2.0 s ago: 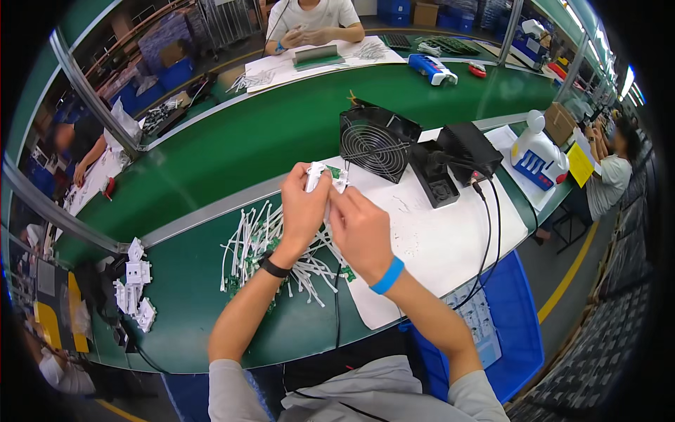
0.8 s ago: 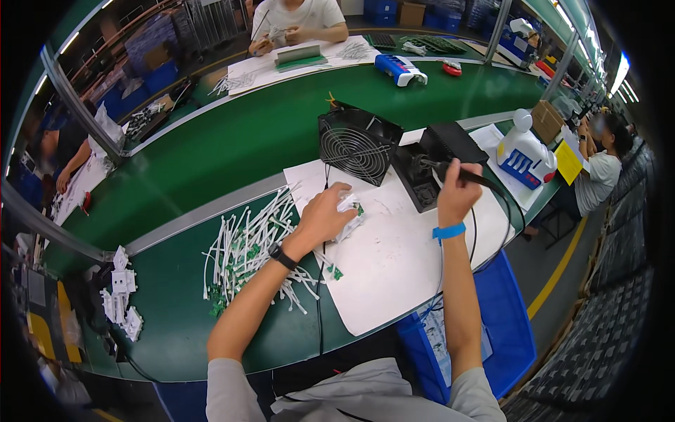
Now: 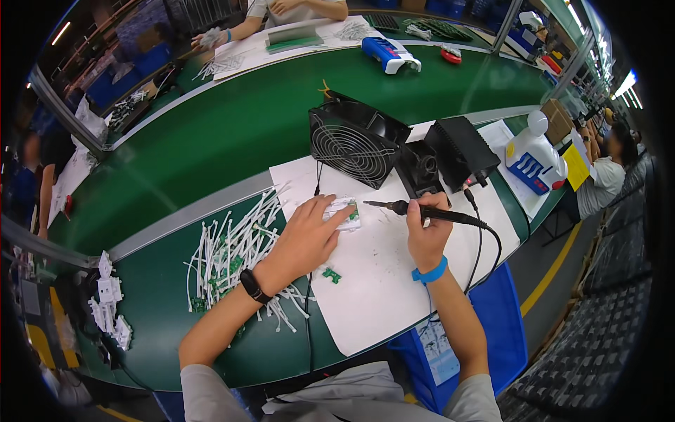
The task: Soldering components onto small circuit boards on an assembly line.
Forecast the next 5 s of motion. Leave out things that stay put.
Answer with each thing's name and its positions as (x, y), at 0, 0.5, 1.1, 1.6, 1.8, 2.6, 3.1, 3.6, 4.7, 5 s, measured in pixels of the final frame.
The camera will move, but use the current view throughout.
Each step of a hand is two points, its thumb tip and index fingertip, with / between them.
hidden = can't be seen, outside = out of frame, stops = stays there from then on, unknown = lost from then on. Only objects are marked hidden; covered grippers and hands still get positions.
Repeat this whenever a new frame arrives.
black soldering iron: (420, 211) (411, 207) (410, 208) (414, 203) (419, 204) (437, 208) (444, 207) (431, 207) (418, 211) (418, 211)
right hand: (407, 201)/(417, 206) (399, 202)/(408, 205) (400, 200)/(408, 205) (402, 195)/(408, 201) (406, 196)/(413, 202) (406, 200)/(412, 205) (414, 198)/(420, 206) (417, 203)/(426, 209) (398, 215)/(408, 218) (397, 215)/(407, 217)

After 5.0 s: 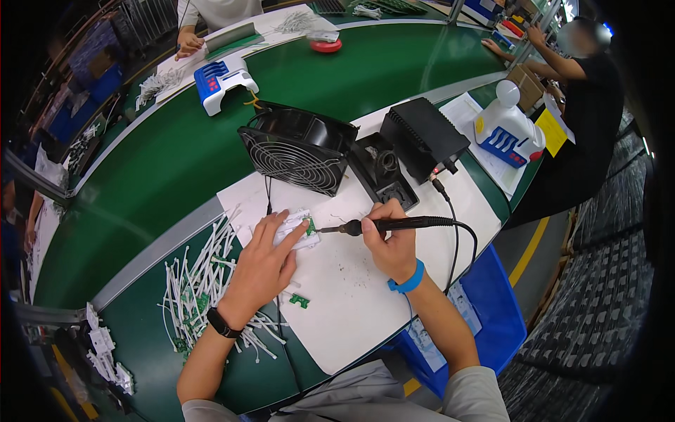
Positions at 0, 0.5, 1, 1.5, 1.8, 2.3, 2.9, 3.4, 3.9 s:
white plastic housing with green circuit board: (299, 230) (300, 229) (301, 234) (317, 228) (323, 231) stops
black soldering iron: (377, 226) (382, 222) (401, 209) (397, 209) (394, 221) (380, 223) (381, 225) (396, 219) (393, 221)
left hand: (289, 254)/(306, 224) (292, 253)/(306, 226) (295, 266)/(302, 235) (327, 258)/(314, 235) (332, 258)/(319, 239) stops
right hand: (359, 222)/(370, 223) (363, 216)/(375, 218) (387, 197)/(396, 204) (387, 196)/(398, 209) (383, 204)/(398, 218) (363, 211)/(376, 219) (364, 213)/(379, 222) (383, 204)/(397, 218) (379, 204)/(395, 217)

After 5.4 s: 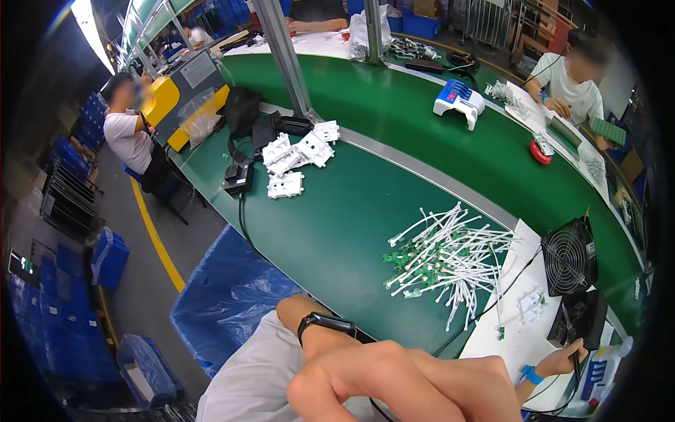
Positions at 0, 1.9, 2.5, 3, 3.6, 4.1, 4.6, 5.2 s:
black soldering iron: (575, 353) (569, 354) (566, 356) (564, 357) (566, 363) (579, 366) (582, 325) (583, 329)
right hand: (581, 340)/(576, 344) (575, 339)/(569, 346) (575, 343)/(566, 350) (569, 339)/(562, 348) (573, 351)/(563, 361) (585, 355)/(580, 362) (579, 308)/(579, 315) (579, 316)/(578, 320)

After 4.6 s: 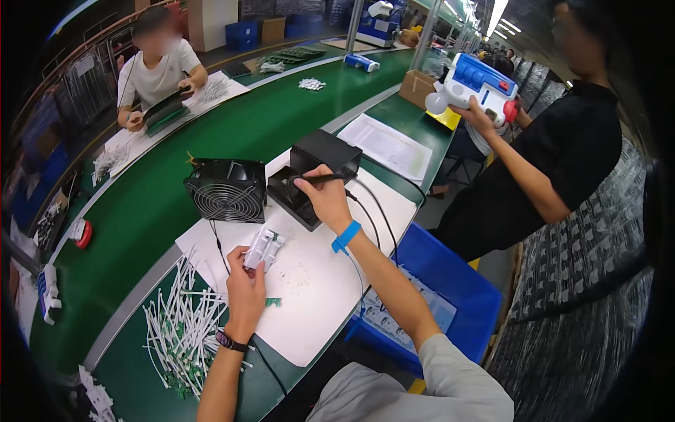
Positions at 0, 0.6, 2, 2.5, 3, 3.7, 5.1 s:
white plastic housing with green circuit board: (264, 250) (252, 253) (52, 324) stops
white plastic housing: (99, 398) (99, 398) (99, 398) (99, 398) (99, 398) (103, 393) (190, 349)
left hand: (260, 263)/(244, 247) (262, 255)/(246, 244) (95, 268)/(85, 278) (132, 324)/(106, 308) (137, 323)/(111, 310) (111, 393)/(89, 384) (217, 373)/(171, 321)
right hand: (297, 181)/(307, 178) (307, 180)/(312, 181) (320, 212)/(321, 214) (273, 314)/(268, 296) (283, 287)/(281, 284) (298, 234)/(301, 234) (198, 330)/(195, 315)

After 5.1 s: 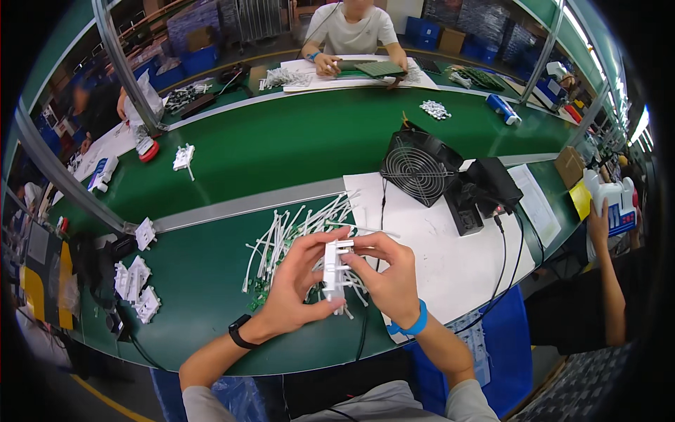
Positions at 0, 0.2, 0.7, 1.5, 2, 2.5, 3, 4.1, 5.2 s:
black soldering iron: (487, 199) (487, 199) (487, 199) (487, 199) (487, 199) (495, 203) (480, 232) (465, 233) (471, 238)
small green circuit board with white wire: hidden (347, 252) (370, 240) (403, 223) (392, 241) (411, 246) stops
white plastic housing: (336, 270) (327, 268) (344, 264) (407, 231) (393, 252) (414, 253) (417, 244) (410, 239) (409, 240)
left hand: (343, 305)/(336, 235) (333, 282)/(336, 229) (346, 283)/(350, 235) (402, 227)/(405, 209) (393, 244)/(393, 216) (413, 243)/(413, 220) (402, 264)/(403, 230) (395, 264)/(414, 233) (391, 263)/(416, 233)
right hand: (344, 258)/(349, 245) (350, 259)/(353, 252) (362, 259)/(360, 250) (398, 262)/(397, 250) (476, 200)/(478, 203) (488, 196)/(489, 195) (480, 225)/(485, 226) (462, 224)/(464, 227) (473, 225)/(472, 231)

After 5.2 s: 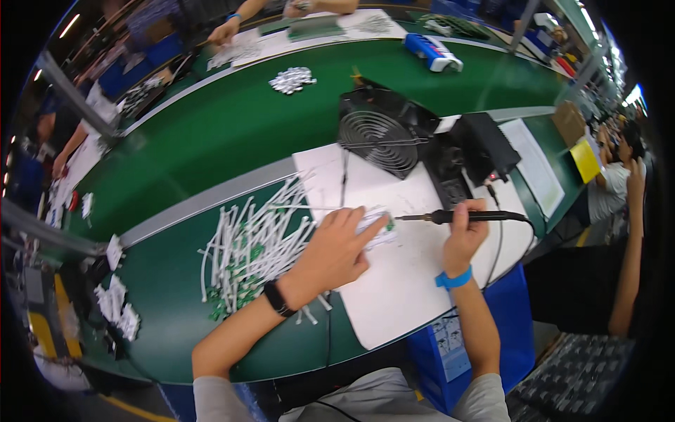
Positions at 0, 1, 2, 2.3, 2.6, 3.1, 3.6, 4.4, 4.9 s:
black soldering iron: (458, 216) (452, 223) (456, 219) (462, 218) (469, 210) (479, 201) (459, 204) (428, 221) (430, 216)
small green circuit board with white wire: (388, 224) (381, 228) (384, 226) (387, 219) (389, 211) (390, 204) (376, 206) (377, 204) hidden
white plastic housing: (376, 227) (369, 227) (371, 227) (373, 223) (379, 217) (382, 212) (369, 220) stops
left hand: (359, 253)/(386, 216) (341, 248)/(379, 221) (350, 250)/(382, 220) (357, 248)/(385, 219) (374, 243)/(382, 220) (385, 242)/(382, 211) (373, 249)/(369, 217) (375, 249)/(368, 225) (382, 249)/(374, 224)
right hand: (459, 200)/(457, 209) (437, 212)/(441, 218) (451, 206)/(453, 212) (463, 205)/(461, 213) (478, 199)/(475, 200) (482, 187)/(478, 184) (457, 198)/(461, 200) (419, 214)/(431, 216) (427, 213)/(436, 214)

